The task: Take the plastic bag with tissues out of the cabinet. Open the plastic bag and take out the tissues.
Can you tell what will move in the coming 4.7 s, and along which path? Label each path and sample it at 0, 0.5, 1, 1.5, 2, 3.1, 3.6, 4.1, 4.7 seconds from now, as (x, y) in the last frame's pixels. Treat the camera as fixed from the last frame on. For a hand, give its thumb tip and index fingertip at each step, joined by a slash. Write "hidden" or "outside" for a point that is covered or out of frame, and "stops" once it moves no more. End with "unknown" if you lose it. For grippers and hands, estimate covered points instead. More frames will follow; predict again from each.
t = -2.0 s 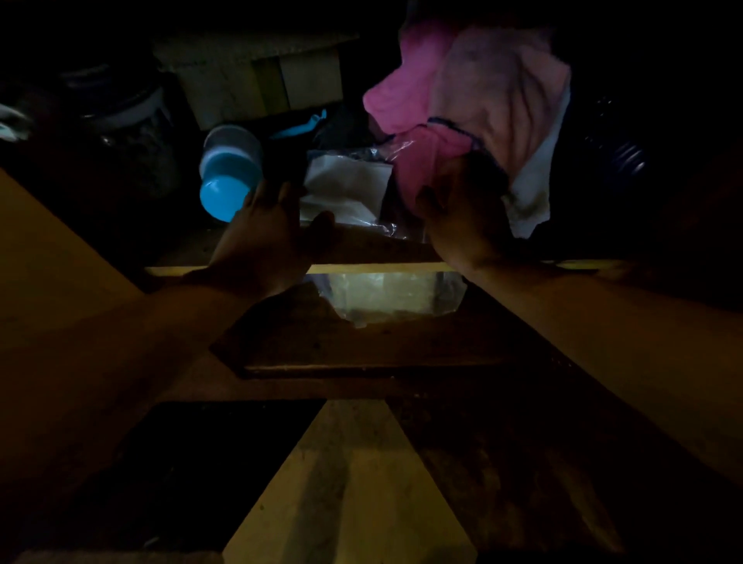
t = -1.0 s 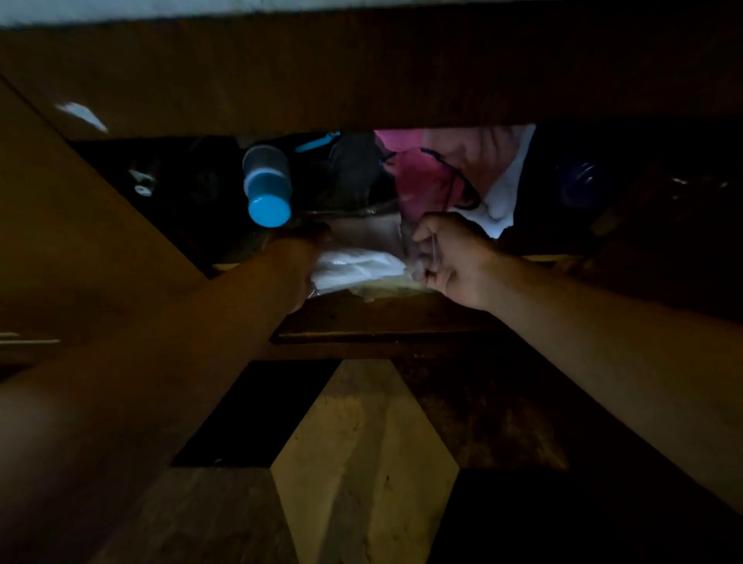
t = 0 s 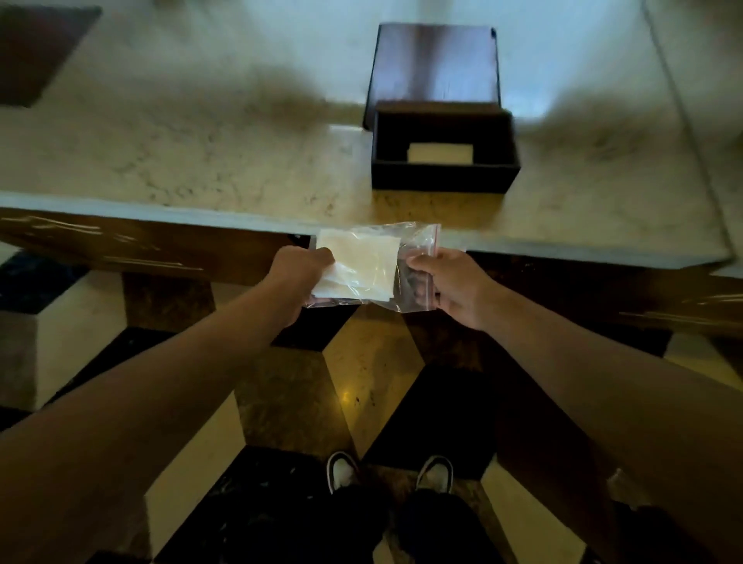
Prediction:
clear plastic zip bag: (375, 267) (401, 60) (360, 33) (322, 109) (306, 113) (326, 120) (321, 120) (324, 126) (324, 113)
stack of white tissues: (356, 265) (365, 65) (333, 43) (307, 118) (301, 123) (321, 128) (317, 131) (321, 136) (319, 119)
left hand: (333, 260)/(328, 264) (320, 61)/(307, 67) (301, 64)/(299, 69) (298, 146)/(307, 157) (290, 158)/(290, 169) (320, 70)/(320, 95) (307, 89)/(315, 104) (312, 102)/(315, 115) (289, 102)/(272, 113)
right hand: (410, 262)/(403, 259) (472, 33)/(460, 53) (414, 5)/(411, 11) (318, 63)/(326, 88) (305, 99)/(307, 112) (320, 87)/(325, 104) (318, 97)/(319, 103) (317, 99)/(327, 122) (346, 84)/(364, 100)

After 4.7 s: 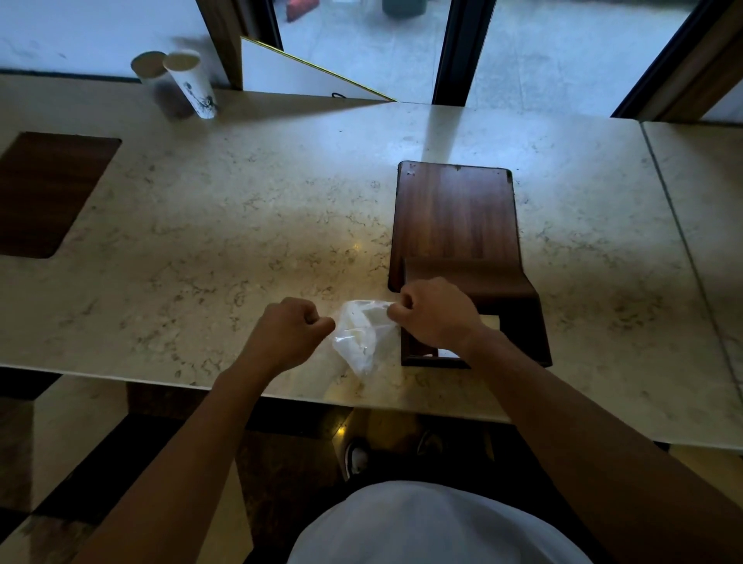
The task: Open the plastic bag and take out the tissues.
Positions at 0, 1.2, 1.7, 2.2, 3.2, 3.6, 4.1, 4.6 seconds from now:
clear plastic zip bag: (365, 335) (368, 330) (364, 308) (390, 323) (398, 347) (387, 346) (377, 339) (336, 319)
stack of white tissues: (360, 342) (366, 336) (355, 315) (368, 328) (371, 348) (373, 349) (388, 334) (434, 290)
left hand: (328, 321)/(313, 338) (340, 319)/(348, 336) (327, 304)/(347, 320) (356, 325)/(366, 318) (363, 340)/(370, 327) (367, 336)/(375, 318) (353, 336)/(362, 328) (303, 321)/(308, 319)
right hand: (387, 307)/(405, 320) (379, 315)/(374, 314) (386, 281)/(375, 282) (446, 296)/(420, 297) (409, 338)/(399, 331) (394, 348)/(403, 342) (403, 328)/(409, 329) (450, 274)/(452, 273)

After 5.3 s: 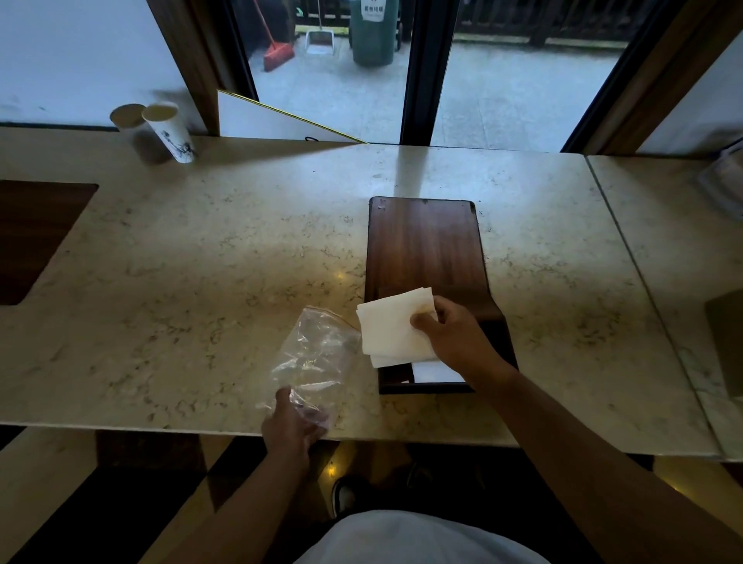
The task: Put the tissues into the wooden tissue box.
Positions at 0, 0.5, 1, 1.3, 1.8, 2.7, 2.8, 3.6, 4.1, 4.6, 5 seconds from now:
clear plastic zip bag: (313, 364) (346, 353) stops
stack of white tissues: (397, 327) (395, 329) (377, 334) (400, 344) (447, 354) (451, 349) (450, 353) (454, 352) stops
wooden tissue box: (441, 362) (441, 362) (441, 362) (441, 362) (441, 362) (441, 362) (441, 362) (441, 362) (441, 362) (442, 355) (445, 346)
left hand: (295, 386)/(306, 403) (283, 411)/(298, 434) (317, 305)/(365, 328) (376, 341)/(380, 339) (417, 340)/(412, 340) (421, 335)/(418, 344) (420, 337)/(418, 347) (418, 337)/(419, 348) (382, 304)/(382, 313) (378, 312)/(379, 307) (378, 288)/(385, 292)
right hand: (413, 310)/(411, 298) (414, 313)/(409, 301) (396, 320)/(392, 310) (421, 333)/(419, 325) (469, 349)/(465, 343) (469, 339)/(466, 342) (467, 342)/(464, 346) (474, 339)/(484, 347) (500, 296)/(499, 302) (493, 308)/(493, 310) (506, 292)/(503, 292)

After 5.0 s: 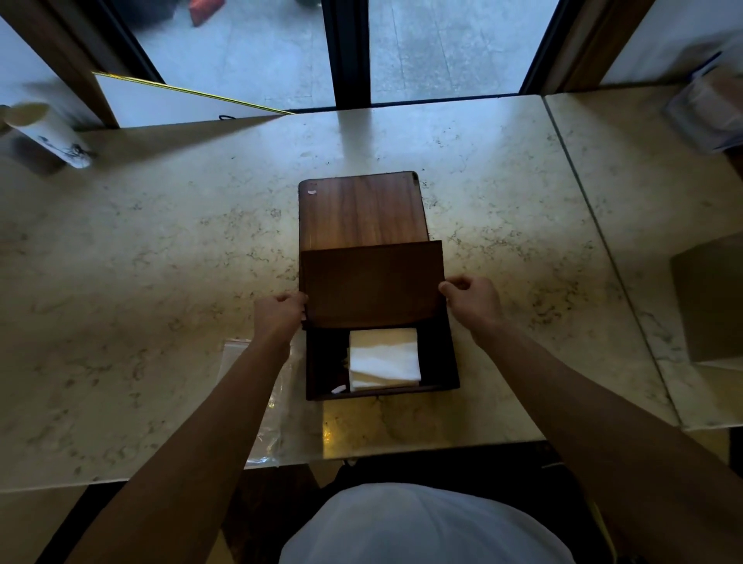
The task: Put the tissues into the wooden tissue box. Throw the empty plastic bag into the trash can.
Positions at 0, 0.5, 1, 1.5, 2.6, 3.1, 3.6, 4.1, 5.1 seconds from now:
wooden tissue box: (381, 355) (379, 355) (379, 357) (378, 356) (379, 351) (371, 313) (384, 347) stops
left hand: (302, 298)/(309, 303) (289, 308)/(296, 317) (296, 353)/(297, 352) (301, 360)/(303, 352) (312, 315)/(312, 342) (299, 296)/(302, 304) (317, 371)/(308, 347) (315, 375)/(309, 348) (204, 391)/(198, 378)
right hand: (445, 284)/(443, 283) (450, 282)/(443, 294) (451, 327)/(451, 334) (448, 326)/(459, 349) (432, 296)/(431, 320) (442, 280)/(436, 304) (451, 351)/(458, 338) (450, 355)/(458, 343) (276, 369)/(271, 364)

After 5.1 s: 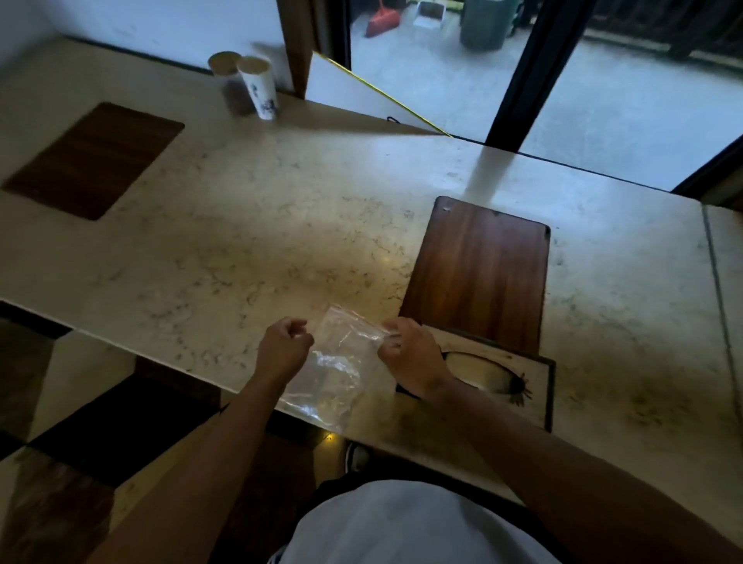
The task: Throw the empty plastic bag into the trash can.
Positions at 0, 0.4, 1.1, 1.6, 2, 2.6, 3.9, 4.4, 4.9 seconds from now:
clear plastic zip bag: (334, 365) (333, 366) (356, 342) (442, 323) (479, 337) (497, 342) outside outside outside
left hand: (309, 338)/(304, 325) (302, 351)/(298, 341) (329, 333)/(331, 334) (406, 311)/(408, 311) (430, 307)/(450, 307) (457, 317)/(472, 302) (694, 537)/(709, 554) outside outside
right hand: (383, 348)/(378, 342) (360, 367)/(367, 371) (380, 337)/(380, 334) (479, 321)/(474, 314) (527, 324)/(519, 319) (530, 333)/(541, 310) outside outside outside

